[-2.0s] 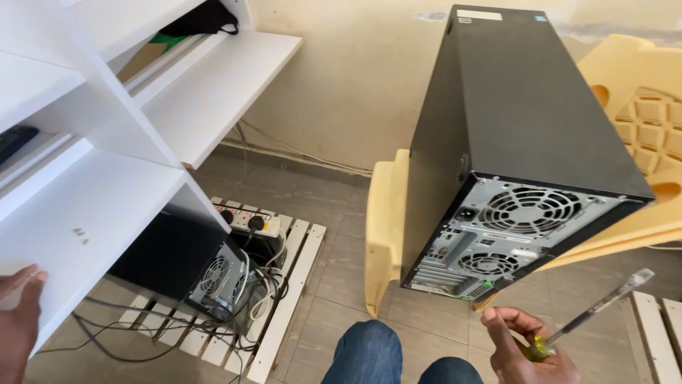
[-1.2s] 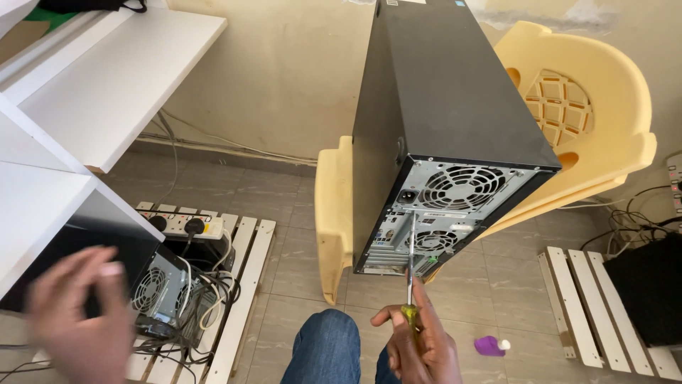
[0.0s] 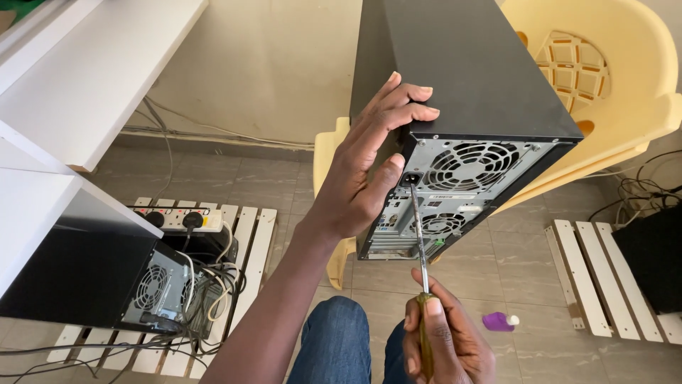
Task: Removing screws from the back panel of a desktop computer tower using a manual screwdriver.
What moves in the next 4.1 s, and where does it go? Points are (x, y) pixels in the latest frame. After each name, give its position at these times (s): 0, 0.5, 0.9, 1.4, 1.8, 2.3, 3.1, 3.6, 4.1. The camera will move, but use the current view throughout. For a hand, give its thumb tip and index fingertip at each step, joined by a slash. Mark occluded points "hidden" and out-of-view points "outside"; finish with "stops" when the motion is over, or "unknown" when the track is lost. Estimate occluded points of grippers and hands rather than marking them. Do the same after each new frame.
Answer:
yellow-handled screwdriver: (425, 288) (432, 279) (438, 275) (442, 276) (443, 282) (438, 280) (441, 278) stops
left hand: (401, 154)/(434, 119) (401, 142)/(431, 120) (378, 142)/(426, 120) (363, 132)/(424, 123) (360, 125)/(424, 132) (371, 109)/(424, 130) (389, 109)/(425, 128) (402, 102)/(425, 131) (401, 104)/(424, 135)
right hand: (432, 307)/(417, 274) (437, 302)/(424, 258) (431, 297)/(440, 254) (434, 303)/(441, 253) (439, 302)/(427, 254) (453, 302)/(424, 252) (460, 294)/(426, 247) (464, 292)/(423, 249) (439, 287)/(442, 251)

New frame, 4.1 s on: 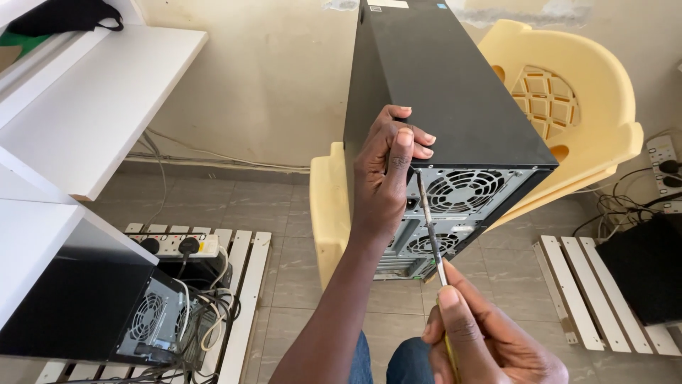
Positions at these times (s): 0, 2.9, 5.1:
small silver screw: (418, 171) (437, 177) (444, 179)
left hand: (404, 136)/(424, 162) (429, 181)/(453, 173) (431, 181)/(444, 182)

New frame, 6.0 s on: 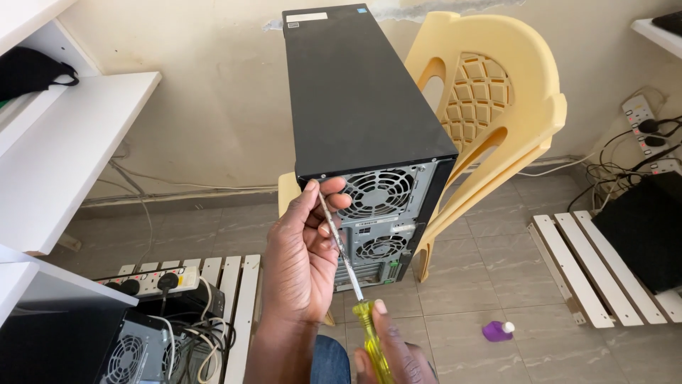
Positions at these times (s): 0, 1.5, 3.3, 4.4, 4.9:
yellow-handled screwdriver: (360, 298) (347, 310) hidden hidden hidden
right hand: (368, 355)/(382, 308) (342, 356)/(341, 340) unknown

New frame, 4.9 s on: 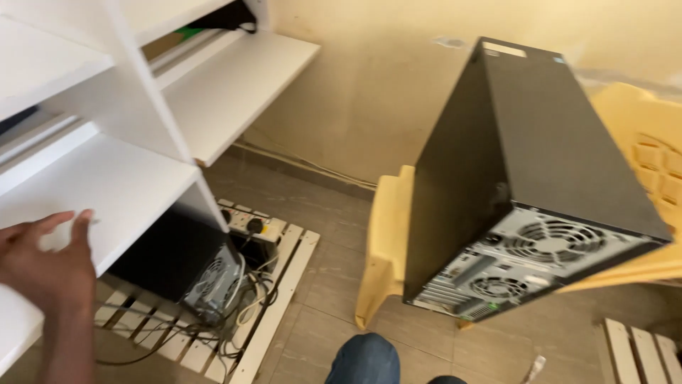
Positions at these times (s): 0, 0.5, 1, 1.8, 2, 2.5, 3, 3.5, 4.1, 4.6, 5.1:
left hand: (93, 214)/(70, 212) (455, 248)/(447, 218) (567, 230)/(583, 197) (648, 245)/outside (644, 244)/(681, 223) (642, 244)/(681, 222) (641, 244)/(681, 220) (637, 241)/(674, 219) (602, 266)/(668, 218) outside/(673, 287) (656, 249)/(673, 266)

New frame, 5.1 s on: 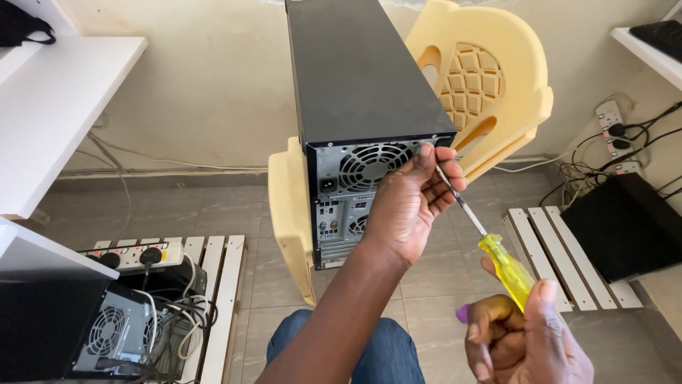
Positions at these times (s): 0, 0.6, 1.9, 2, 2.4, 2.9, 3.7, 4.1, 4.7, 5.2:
yellow-handled screwdriver: (484, 234) (473, 235) (483, 228) (479, 230) (475, 229) (469, 239) (464, 240) (463, 236) stops
left hand: (429, 143)/(449, 153) (441, 164)/(476, 168) (422, 144)/(438, 139) (420, 144)/(437, 139) (422, 143)/(439, 139) (422, 148)/(444, 145) (424, 155)/(445, 146) (423, 155)/(447, 145) (422, 142)/(445, 145) (424, 141)/(451, 144)
right hand: (541, 283)/(486, 273) (488, 285)/(492, 252) (509, 264)/(484, 250) (502, 271)/(487, 242) (513, 267)/(502, 257) (475, 275)/(498, 253) (468, 274)/(482, 241) (471, 267)/(470, 245) (493, 262)/(484, 239) (475, 248)/(474, 225)

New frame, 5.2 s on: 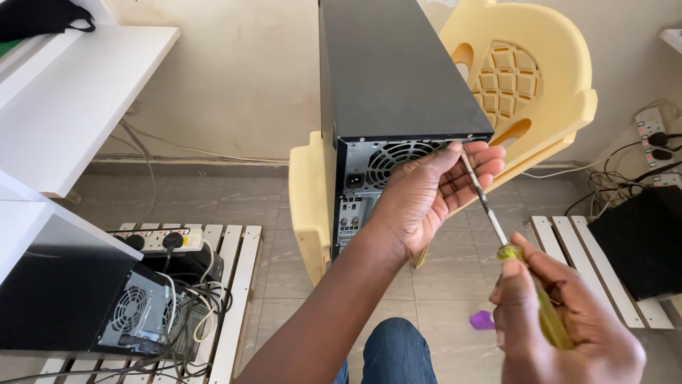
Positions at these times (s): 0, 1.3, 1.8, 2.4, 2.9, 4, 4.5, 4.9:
yellow-handled screwdriver: (505, 243) (506, 245) (522, 247) (539, 257) (546, 260) (520, 260) (503, 252) (497, 249)
left hand: (460, 143)/(489, 148) (455, 144)/(484, 147) (459, 143)/(485, 144) (455, 144)/(464, 142) (460, 144)/(469, 145) (471, 180)/(467, 165) (462, 170)/(462, 156) (462, 168)/(466, 156)
right hand: (513, 259)/(512, 235) (521, 263)/(512, 246) (528, 274)/(530, 250) (550, 284)/(549, 255) (555, 290)/(552, 259) (520, 297)/(547, 264) (509, 281)/(522, 253) (503, 281)/(518, 253)

